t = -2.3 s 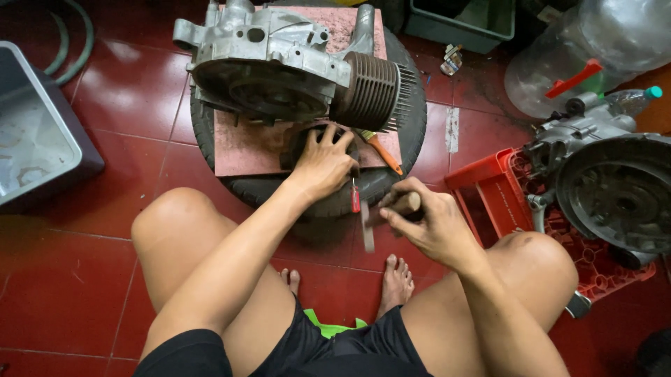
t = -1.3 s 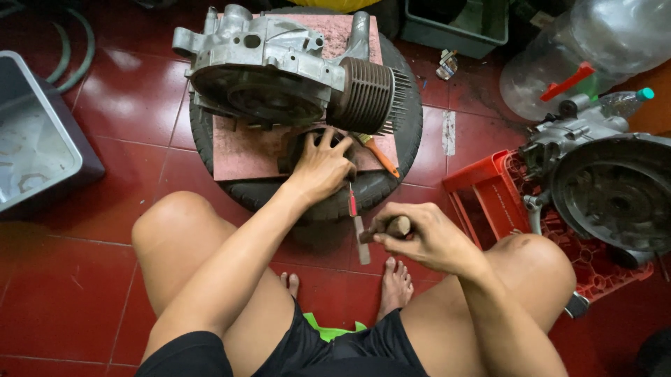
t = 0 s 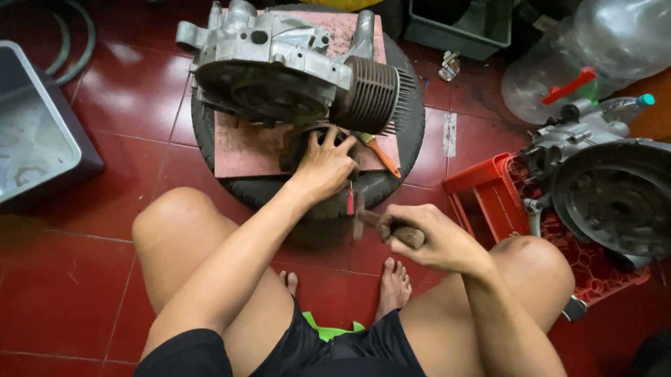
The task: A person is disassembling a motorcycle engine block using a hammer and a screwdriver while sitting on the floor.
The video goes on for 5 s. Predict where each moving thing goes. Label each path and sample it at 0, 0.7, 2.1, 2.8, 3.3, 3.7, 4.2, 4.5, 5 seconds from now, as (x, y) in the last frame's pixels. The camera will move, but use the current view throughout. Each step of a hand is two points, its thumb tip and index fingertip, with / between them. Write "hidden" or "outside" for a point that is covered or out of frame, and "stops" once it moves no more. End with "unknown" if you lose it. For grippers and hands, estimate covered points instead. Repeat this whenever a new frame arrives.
wooden-handled hammer: (386, 225) (389, 261) (392, 234) (392, 258) (384, 240) (384, 233) (392, 236) (385, 231) (394, 250)
right hand: (391, 244)/(384, 236) (397, 266)/(389, 262) (393, 245)/(387, 241) (398, 263)/(387, 261) (387, 253)/(378, 247) (386, 245)/(380, 242) (399, 244)/(392, 242) (387, 243)/(380, 240) (405, 258)/(393, 255)

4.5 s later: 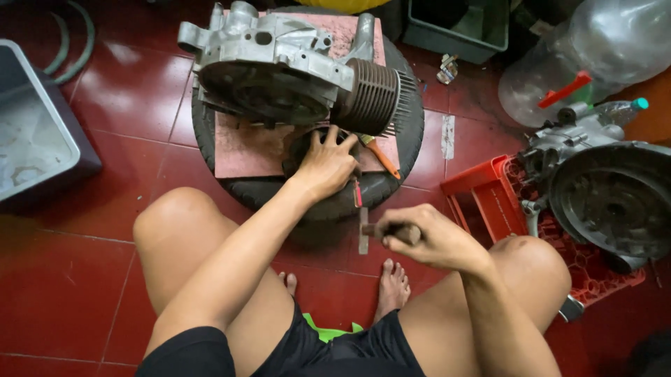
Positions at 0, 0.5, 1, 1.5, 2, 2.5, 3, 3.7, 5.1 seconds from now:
wooden-handled hammer: (386, 231) (395, 251) (390, 236) (388, 227) (390, 254) (387, 219) (401, 211) (406, 153) (404, 152)
small red-handled screwdriver: (358, 187) (356, 186) (357, 185) (357, 184) (356, 181) (361, 180) (351, 180) (345, 179) (366, 177)
round dark metal clutch part: (320, 152) (320, 151) (320, 150) (318, 149) (319, 148) (320, 150) (318, 149) (328, 150) (345, 150)
left hand: (351, 177)/(348, 168) (350, 177)/(347, 168) (350, 173)/(350, 170) (349, 172)/(348, 166) (350, 170)/(352, 170) (350, 169)/(353, 169) (347, 172)/(352, 166) (349, 154)/(346, 143) (357, 130)/(356, 134)
right hand: (387, 243)/(381, 240) (406, 258)/(394, 255) (393, 245)/(382, 238) (398, 243)/(390, 236) (394, 254)/(389, 253) (392, 232)/(385, 229) (405, 222)/(398, 215) (398, 165)/(396, 163) (365, 176)/(372, 174)

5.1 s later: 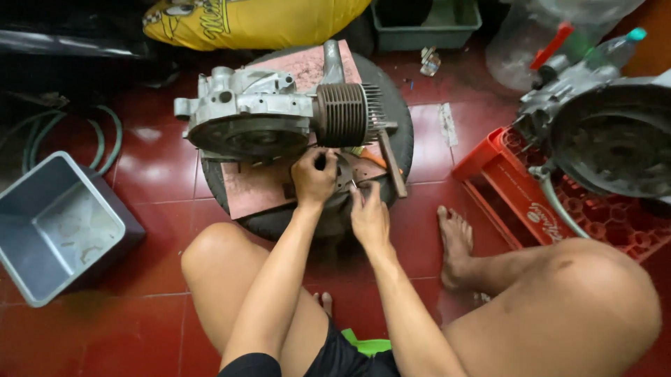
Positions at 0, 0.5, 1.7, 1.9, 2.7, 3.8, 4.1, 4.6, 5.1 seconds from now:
small red-handled screwdriver: (358, 192) (353, 196) (365, 184) (356, 188) (363, 188) (368, 199) (361, 201) (354, 206) (355, 202)
left hand: (333, 152)/(334, 155) (326, 144)/(333, 157) (330, 145)/(333, 154) (330, 144)/(334, 154) (328, 146)/(335, 157) (338, 165)/(332, 172) (325, 153)/(329, 167) (322, 153)/(329, 167) (334, 157)/(330, 168)
right hand: (355, 191)/(364, 187) (349, 193)/(360, 184) (369, 175)/(368, 169) (360, 178)/(368, 172) (370, 178)/(376, 174) (374, 204)/(368, 197) (367, 205)/(361, 200) (354, 208)/(349, 203) (351, 204)/(350, 202)

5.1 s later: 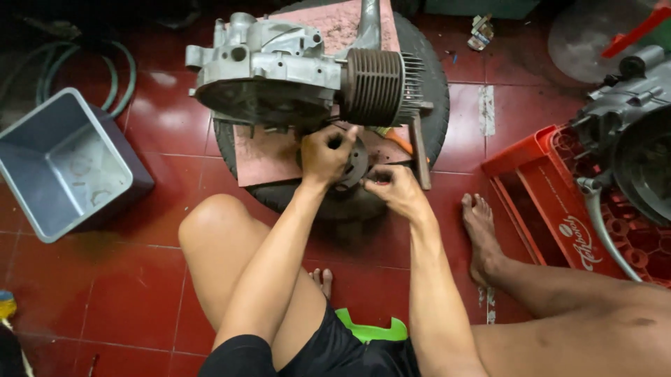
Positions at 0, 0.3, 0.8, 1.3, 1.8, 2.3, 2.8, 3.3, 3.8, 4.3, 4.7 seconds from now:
small red-handled screwdriver: (374, 183) (359, 189) (381, 195) (376, 202) (376, 201) (372, 197) (374, 187) (355, 195) (357, 214) (377, 191) (390, 183)
left hand: (357, 132)/(351, 145) (355, 128)/(352, 141) (350, 127)/(352, 142) (345, 125)/(350, 145) (347, 127)/(350, 145) (352, 131)/(352, 145) (352, 131)/(352, 145) (351, 126)/(353, 142) stops
right hand: (369, 186)/(369, 183) (354, 194)/(365, 191) (377, 198)/(386, 203) (374, 204)/(379, 210) (373, 201)/(375, 209) (368, 197)/(375, 203) (367, 189)/(378, 192) (339, 195)/(350, 205) (360, 218)/(357, 209) (375, 195)/(377, 181) (390, 186)/(392, 178)

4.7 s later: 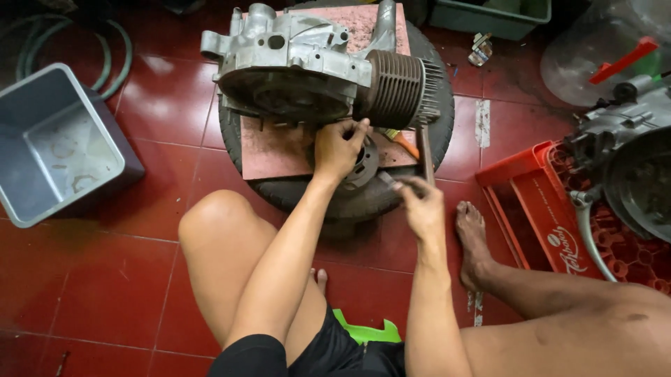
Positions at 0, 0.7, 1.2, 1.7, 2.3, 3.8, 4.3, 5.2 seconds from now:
small red-handled screwdriver: (396, 185) (383, 193) (386, 189) (378, 190) (396, 159) (404, 179) (417, 191) (408, 188)
round dark metal clutch part: (349, 158) (349, 158) (351, 158) (351, 160) (348, 157) (363, 155) (366, 154) (359, 159)
left hand: (365, 122)/(366, 146) (365, 123)/(367, 144) (366, 124)/(367, 144) (370, 125)/(369, 141) (365, 122)/(367, 143) (372, 118)/(370, 130) (365, 114)/(365, 128) (370, 148)/(363, 141)
right hand: (397, 188)/(398, 181) (380, 192)/(377, 185) (383, 187)/(381, 183) (374, 180)/(377, 184) (396, 160)/(397, 160) (406, 187)/(404, 178) (412, 193)/(410, 186) (410, 191)/(408, 188)

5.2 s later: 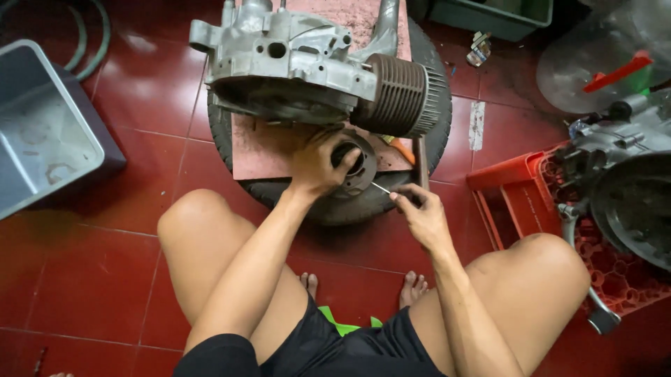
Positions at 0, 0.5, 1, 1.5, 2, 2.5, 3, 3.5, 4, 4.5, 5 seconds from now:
small red-handled screwdriver: (392, 194) (392, 197) (390, 190) (374, 192) (361, 214) (382, 204) (385, 198) (368, 195) (359, 200) (386, 195) (366, 213)
right hand: (394, 198)/(392, 194) (391, 199)/(388, 196) (387, 189)/(390, 190) (361, 200)/(375, 194) (360, 217)/(372, 220) (383, 208)/(389, 222) (379, 198)/(387, 211) (350, 196)/(371, 202) (350, 200)/(359, 212) (386, 198)/(388, 199) (369, 219)/(369, 216)

